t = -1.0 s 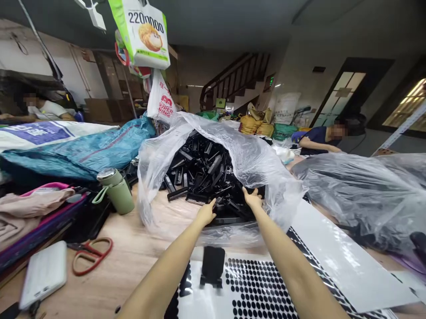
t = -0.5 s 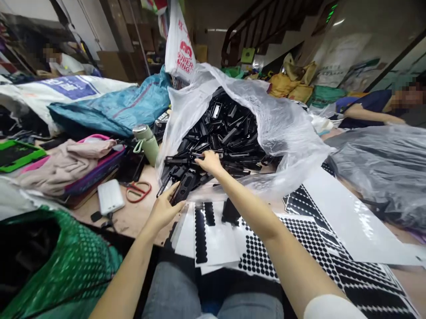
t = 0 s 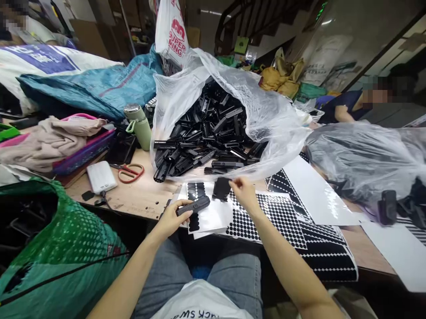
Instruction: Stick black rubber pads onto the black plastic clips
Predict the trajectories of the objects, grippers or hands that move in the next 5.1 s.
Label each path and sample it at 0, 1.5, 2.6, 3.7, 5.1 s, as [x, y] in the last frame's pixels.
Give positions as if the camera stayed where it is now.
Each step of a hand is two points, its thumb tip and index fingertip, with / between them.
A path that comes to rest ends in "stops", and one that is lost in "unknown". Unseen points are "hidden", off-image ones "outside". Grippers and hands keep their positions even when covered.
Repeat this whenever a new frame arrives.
black plastic clip: [194, 206] [185, 220] [189, 223] [190, 225] hidden
left hand: [193, 212]/[193, 203] [187, 225]/[186, 215] [188, 229]/[189, 218] [189, 231]/[191, 219] [156, 179]/[160, 172]
right hand: [231, 183]/[231, 185] [203, 201]/[203, 199] [208, 215]/[210, 219] [210, 216]/[211, 221] [205, 216]/[207, 220]

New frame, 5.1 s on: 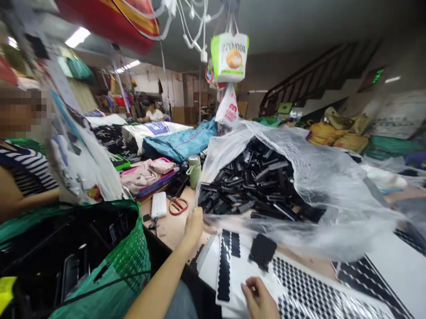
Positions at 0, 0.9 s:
left hand: [200, 215]/[204, 210] [222, 243]/[218, 234]
right hand: [242, 279]/[243, 285] [239, 253]/[239, 253]

